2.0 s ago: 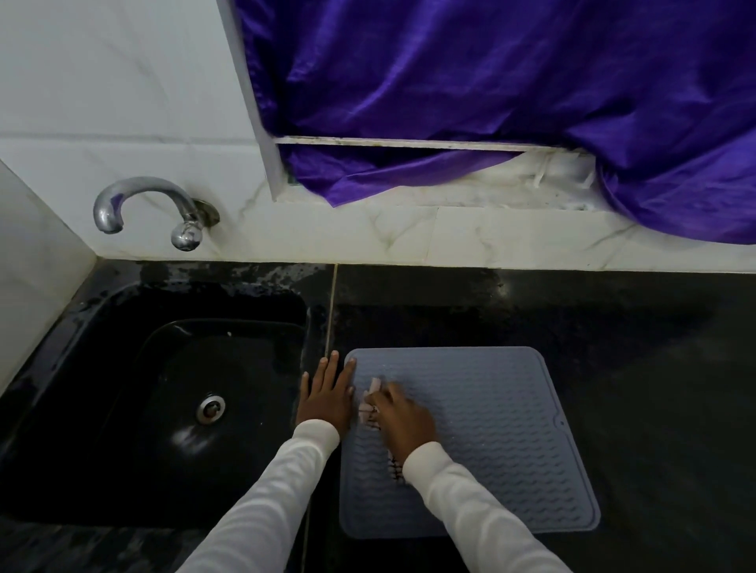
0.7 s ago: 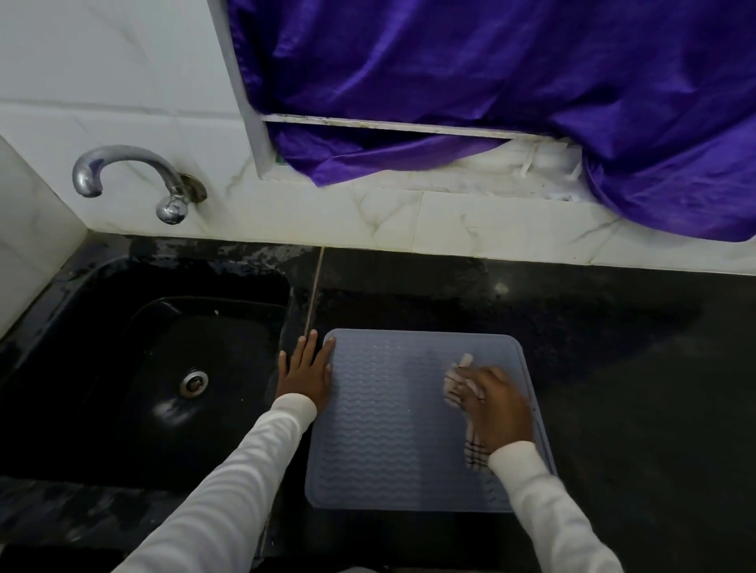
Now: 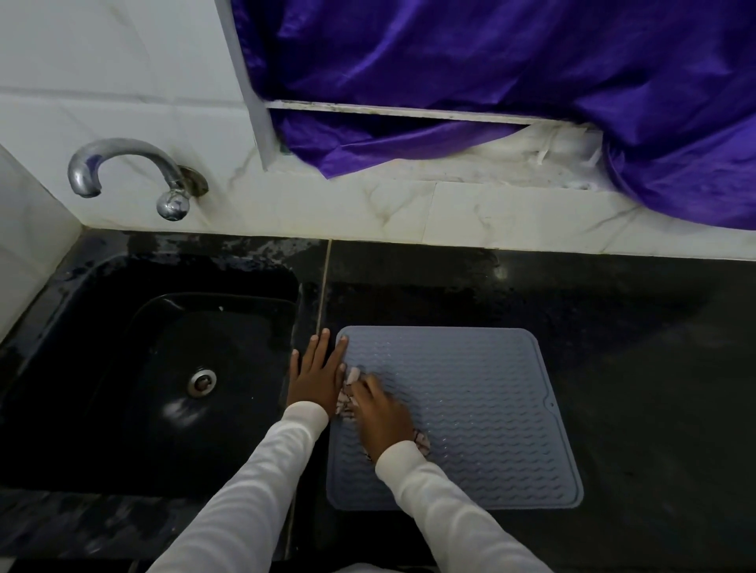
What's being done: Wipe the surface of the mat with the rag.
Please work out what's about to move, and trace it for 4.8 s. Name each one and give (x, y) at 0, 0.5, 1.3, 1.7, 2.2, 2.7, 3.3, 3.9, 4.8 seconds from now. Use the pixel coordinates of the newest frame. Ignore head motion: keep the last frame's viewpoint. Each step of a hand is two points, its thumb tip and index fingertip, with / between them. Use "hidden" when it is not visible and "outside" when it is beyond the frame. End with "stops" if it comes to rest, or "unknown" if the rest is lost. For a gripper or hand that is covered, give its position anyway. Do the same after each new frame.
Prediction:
checkered rag: (348, 402) (353, 403) (389, 404) (450, 407) (519, 410) (539, 411) (362, 411) (390, 413) (531, 412)
right hand: (359, 426)/(354, 390) (364, 421)/(359, 385) (394, 428)/(394, 398) (456, 392)/(456, 381) (531, 403)/(528, 376) (546, 405)/(555, 382) (368, 396)/(364, 384) (398, 406)/(399, 373) (521, 393)/(534, 397)

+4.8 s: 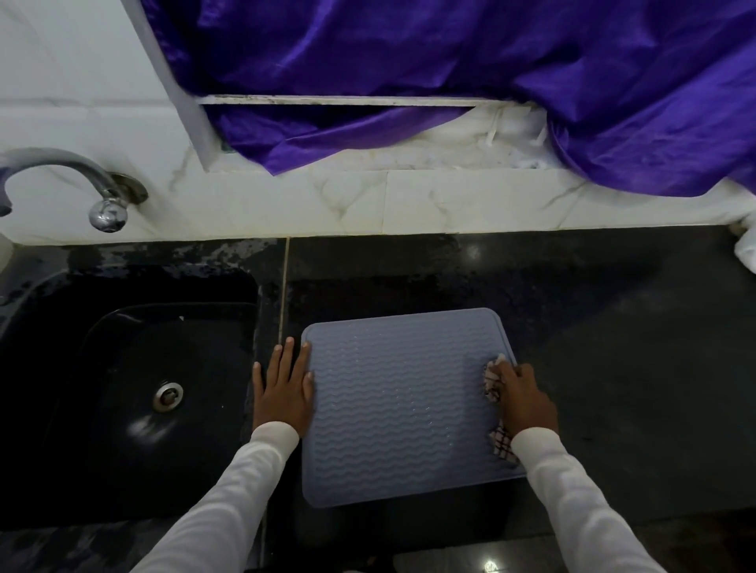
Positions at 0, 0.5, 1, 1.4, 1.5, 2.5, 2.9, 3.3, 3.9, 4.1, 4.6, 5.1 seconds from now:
checkered rag: (495, 392) (487, 392) (319, 431) (347, 426) (363, 421) (495, 396) (481, 395) (330, 426) (413, 414) (453, 411) (505, 417) (317, 443)
right hand: (484, 375)/(497, 378) (492, 384)/(490, 370) (327, 433)/(328, 395) (355, 421)/(349, 393) (372, 417)/(365, 388) (507, 395)/(501, 366) (490, 384)/(487, 374) (340, 413)/(332, 397) (420, 413)/(414, 379) (458, 406)/(455, 381) (502, 404)/(511, 391) (318, 434)/(325, 411)

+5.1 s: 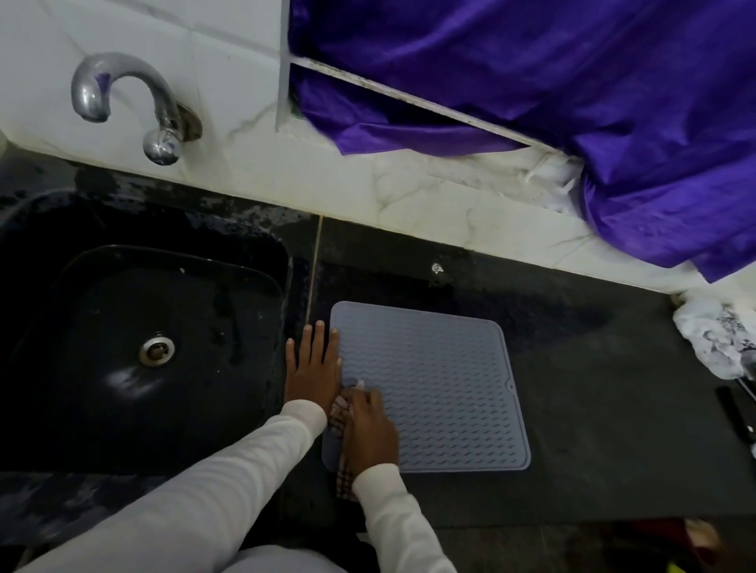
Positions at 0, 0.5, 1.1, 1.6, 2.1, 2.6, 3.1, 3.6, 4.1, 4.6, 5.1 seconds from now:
checkered rag: (341, 422) (383, 421) (507, 425) (507, 429) (339, 431) (430, 431) (515, 430) (432, 434) (369, 455) (494, 447) (500, 450)
right hand: (346, 413)/(350, 393) (391, 415)/(388, 392) (514, 423)/(513, 405) (516, 416)/(518, 402) (349, 440)/(349, 396) (435, 425)/(427, 404) (524, 423)/(521, 409) (441, 430)/(427, 414) (376, 450)/(366, 414) (498, 452)/(494, 431) (505, 444)/(501, 425)

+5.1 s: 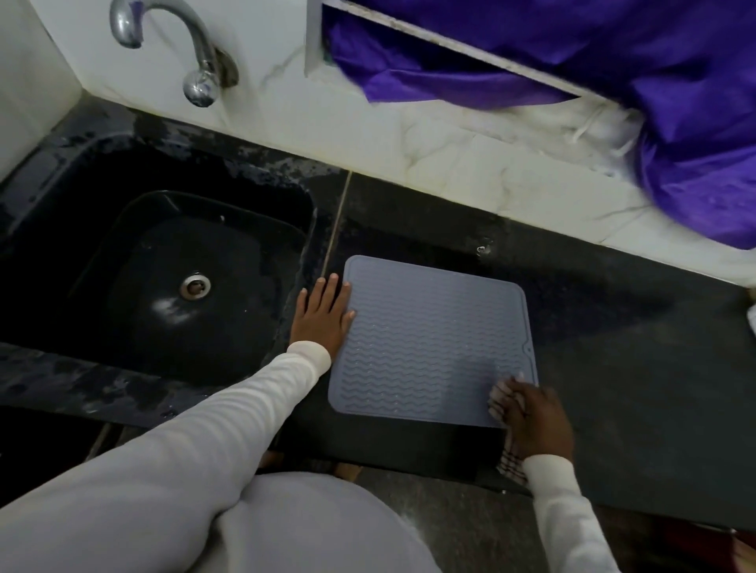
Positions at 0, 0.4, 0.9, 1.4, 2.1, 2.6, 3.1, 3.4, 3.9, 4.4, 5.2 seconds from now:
checkered rag: (503, 413) (339, 401) (516, 415) (529, 414) (415, 365) (525, 383) (488, 381) (372, 341) (394, 344) (415, 346) (505, 374)
right hand: (509, 408)/(508, 389) (345, 396)/(340, 381) (519, 419)/(521, 400) (534, 409)/(535, 395) (419, 359)/(410, 347) (529, 377)/(530, 360) (490, 376)/(481, 363) (389, 336)/(378, 320) unknown

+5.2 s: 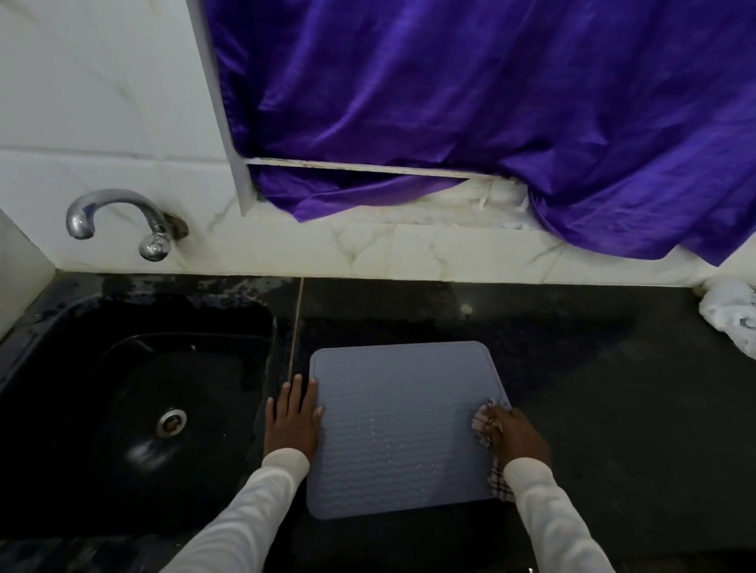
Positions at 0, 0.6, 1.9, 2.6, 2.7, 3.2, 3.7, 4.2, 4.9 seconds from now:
checkered rag: (487, 434) (474, 438) (479, 436) (453, 440) (400, 442) (358, 433) (478, 431) (416, 435) (365, 385)
right hand: (489, 424)/(490, 409) (482, 428)/(478, 406) (474, 417)/(484, 420) (459, 430)/(451, 411) (405, 432)/(396, 417) (359, 418)/(362, 413) (485, 421)/(482, 403) (417, 423)/(406, 404) (370, 388)/(366, 374)

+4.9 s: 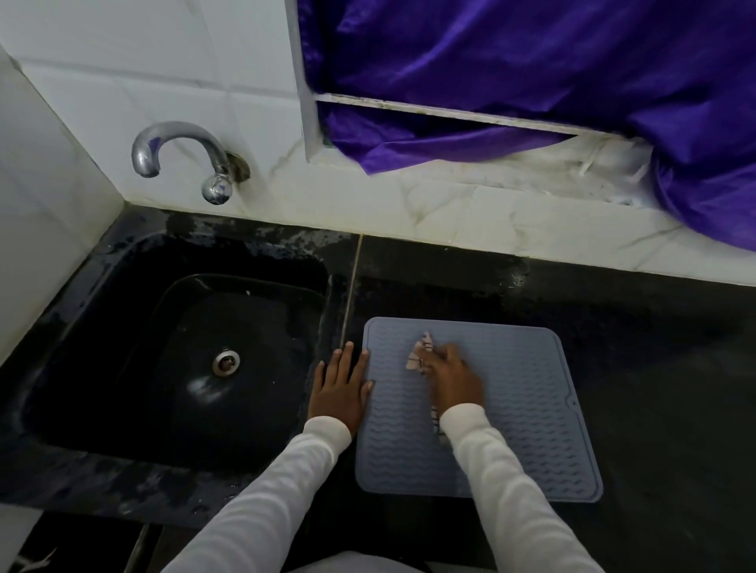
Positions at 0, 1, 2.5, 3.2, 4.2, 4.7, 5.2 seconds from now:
checkered rag: (421, 360) (380, 350) (408, 345) (471, 340) (554, 369) (476, 442) (417, 376)
right hand: (426, 366)/(422, 349) (385, 347)/(385, 331) (407, 333)/(407, 321) (481, 333)/(483, 318) (560, 358)/(565, 348) (470, 430)/(468, 411) (421, 365)/(417, 348)

